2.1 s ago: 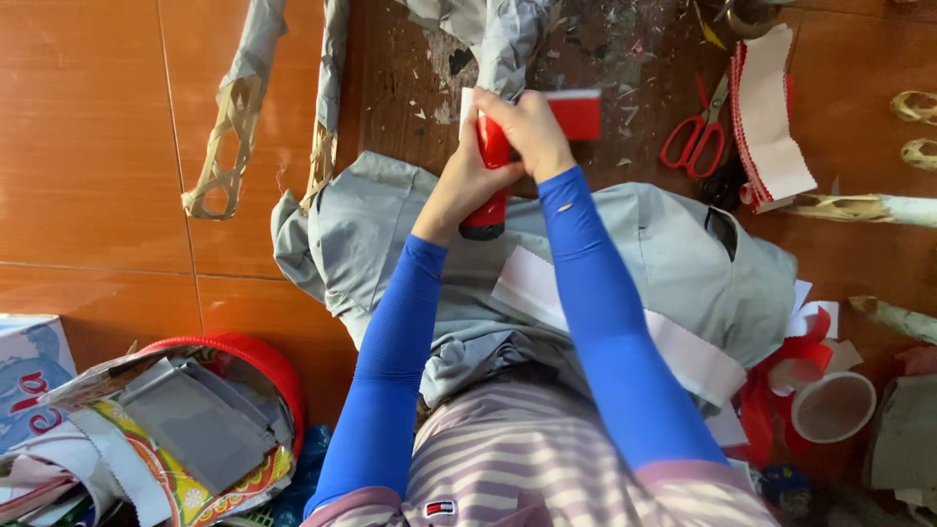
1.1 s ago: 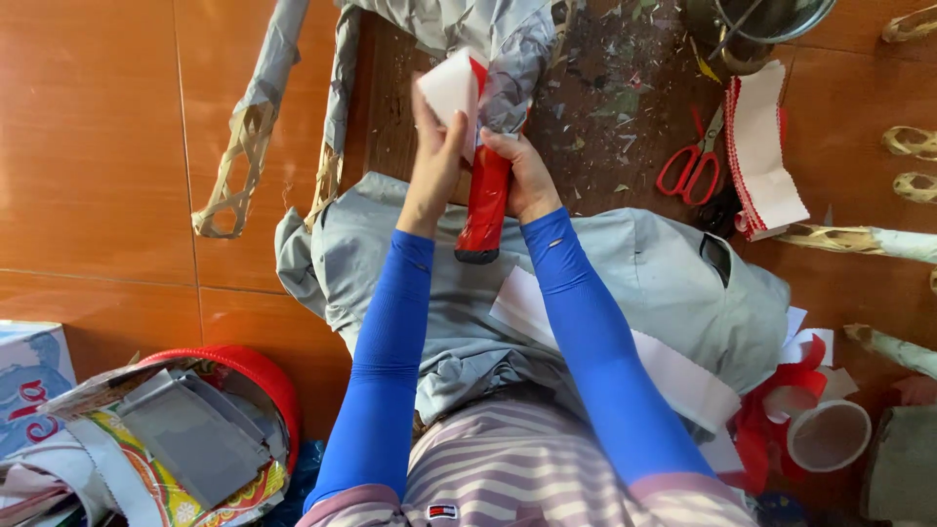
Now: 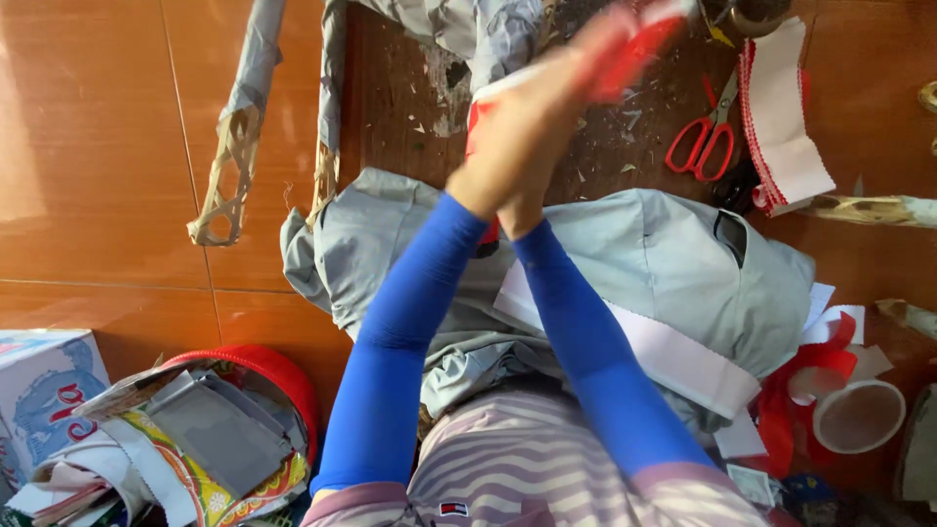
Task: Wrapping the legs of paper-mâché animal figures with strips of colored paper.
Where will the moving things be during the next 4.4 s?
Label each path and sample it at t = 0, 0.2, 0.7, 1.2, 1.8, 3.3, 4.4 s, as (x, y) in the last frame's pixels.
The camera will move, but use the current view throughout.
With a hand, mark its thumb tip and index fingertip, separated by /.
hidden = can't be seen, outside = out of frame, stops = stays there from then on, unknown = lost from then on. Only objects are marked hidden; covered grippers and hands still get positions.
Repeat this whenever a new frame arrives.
paper-mâché animal figure: (454, 21) (454, 23) (450, 21) (443, 4) outside outside (565, 54)
red paper strip with white back: (622, 56) (613, 94) (548, 114) (446, 89) (538, 44) (514, 51) hidden
left hand: (554, 106)/(561, 57) (517, 119)/(485, 68) (517, 135)/(460, 70) (522, 138)/(470, 73) (520, 134)/(530, 91) (516, 141)/(472, 73) (242, 123)/(219, 101)
right hand: (509, 134)/(540, 104) (536, 113)/(542, 101) (545, 136)/(530, 150) (529, 50)/(482, 53) (577, 69)/(543, 49) (554, 31)/(535, 49) (604, 120)/(597, 80)

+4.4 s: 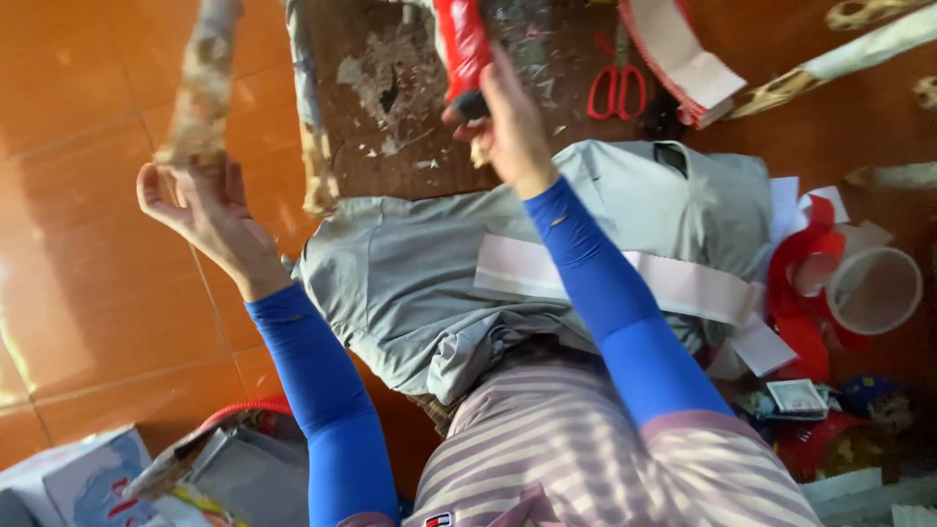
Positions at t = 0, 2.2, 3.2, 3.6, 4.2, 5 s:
paper-mâché animal figure: (454, 29) (497, 56) stops
black paper sheet: hidden hidden (259, 365) (354, 287) (406, 265) (397, 220)
left hand: (181, 171)/(160, 162) (262, 410)/(253, 404) (229, 410)/(215, 400) (315, 323)/(337, 318) (364, 282)/(400, 289) (363, 274)/(362, 252)
right hand: (493, 67)/(482, 38) (570, 141)/(566, 137) (530, 174)/(527, 171) (494, 480)/(449, 505) (431, 285)/(425, 272) (425, 267)/(438, 261)

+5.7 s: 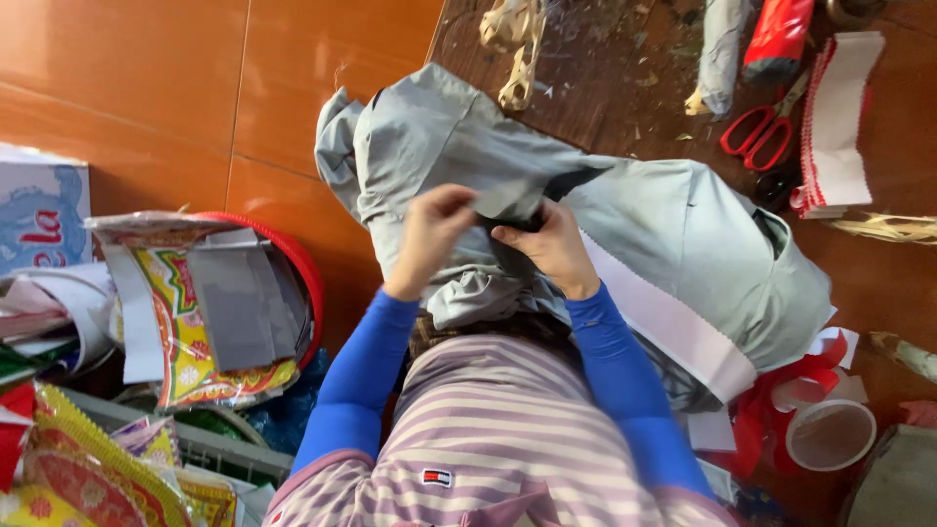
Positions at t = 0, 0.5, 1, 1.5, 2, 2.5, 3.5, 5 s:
paper-mâché animal figure: (720, 44) (720, 44) outside outside outside outside outside outside
black paper sheet: (520, 217) (589, 154) (610, 144) (648, 122) (579, 118) (550, 94) (575, 76) (577, 75)
black paper sheet: (501, 199) (297, 164) (346, 102) stops
left hand: (472, 210)/(477, 199) (263, 174)/(256, 167) outside (551, 101)/(563, 91) (543, 107)/(541, 80) (509, 82)/(536, 91) (579, 36)/(553, 14) (590, 40)/(600, 38)
right hand: (494, 231)/(497, 208) (593, 172)/(598, 146) (627, 164)/(635, 145) (658, 131)/(656, 113) (618, 141)/(627, 96) (611, 164)/(643, 73) (590, 30)/(602, 38) (593, 65)/(608, 62)

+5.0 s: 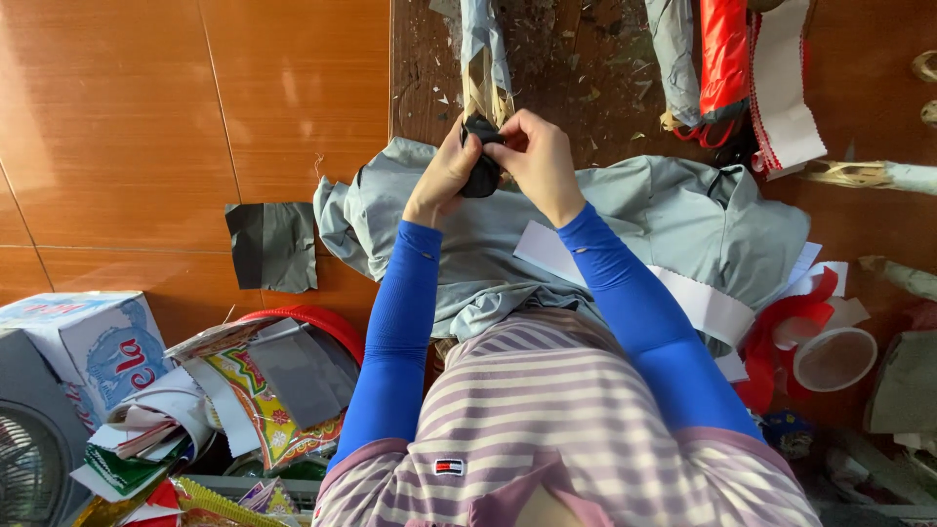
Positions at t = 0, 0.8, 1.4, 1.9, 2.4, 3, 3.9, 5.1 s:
paper-mâché animal figure: (480, 44) (508, 74) outside outside outside outside outside (447, 41)
red paper strip with white back: (666, 290) (666, 290) (714, 298) outside (901, 66) (785, 40) (461, 203) (543, 122)
black paper sheet: (480, 158) (467, 162) (455, 177) (464, 179) (479, 176) (473, 158) (476, 170) (492, 166)
left hand: (476, 133)/(493, 116) (477, 125)/(486, 123) (465, 143)/(470, 136) (474, 142)/(478, 140) (493, 143)/(498, 130) (485, 119)/(486, 118) (453, 141)/(461, 142) (480, 127)/(464, 107)
right hand: (491, 146)/(503, 139) (565, 266)/(577, 229) (583, 240)/(578, 232) outside outside outside (476, 173)/(460, 126) (516, 126)/(517, 123)

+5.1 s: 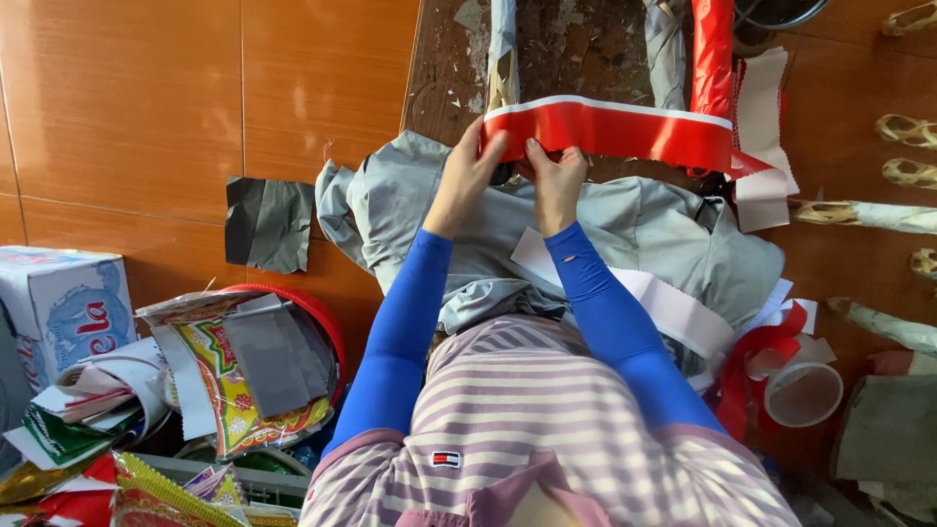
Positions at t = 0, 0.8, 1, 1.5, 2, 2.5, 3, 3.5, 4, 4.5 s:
paper-mâché animal figure: (504, 44) outside outside outside outside (493, 22) (491, 24) outside outside outside
red paper strip with white back: (615, 132) (593, 139) (599, 134) (611, 187) (452, 58) (549, 83) (555, 87) (552, 69) (458, 53) (511, 26)
black paper sheet: (501, 173) (508, 179) (507, 184) (508, 184) (496, 179) (482, 172) (484, 183) (491, 191) (475, 206) hidden
left hand: (495, 134)/(482, 112) (520, 146)/(504, 131) (518, 146)/(501, 129) (514, 148)/(496, 117) (434, 41)/outside (502, 103)/(471, 71) (501, 128)/(475, 99) (509, 144)/(448, 80) (431, 35)/outside (553, 88)/(588, 30)
right hand: (532, 139)/(532, 136) (643, 129)/(709, 86) (631, 122)/(674, 89) (495, 112)/(488, 118) (489, 114)/(499, 87) (518, 111)/(509, 112) (513, 109)/(507, 115) (481, 95)/(475, 86) (466, 111)/(466, 105) (490, 99)/(508, 80)

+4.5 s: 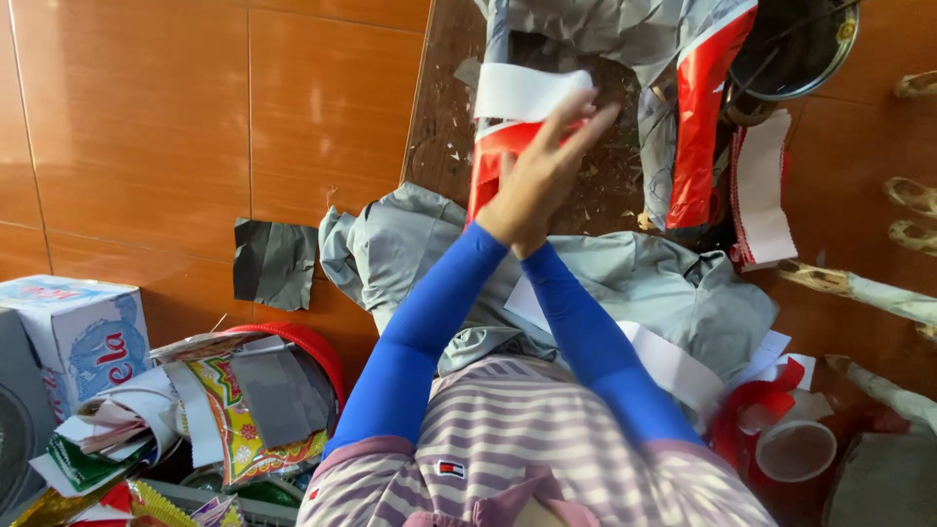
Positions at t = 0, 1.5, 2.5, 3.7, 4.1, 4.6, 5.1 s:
paper-mâché animal figure: (608, 26) (598, 28) (607, 24) outside (612, 9) (618, 0) (627, 3)
red paper strip with white back: (524, 100) (468, 141) (528, 83) (564, 66) (499, 103) (495, 109) (467, 61)
black paper sheet: hidden (485, 264) (473, 258) (483, 269) (480, 272) (485, 280) (488, 284)
left hand: (563, 156)/(596, 108) (512, 179)/(460, 124) (505, 131)/(489, 119) (518, 98)/(490, 71) (511, 110)/(489, 80) (506, 116)/(487, 82) (473, 74)/(408, 23)
right hand: (503, 161)/(522, 143) (485, 129)/(474, 128) (524, 121)/(517, 120) (531, 90)/(523, 88) (516, 70)/(504, 84) (496, 81)/(493, 105) (501, 55)/(484, 71)

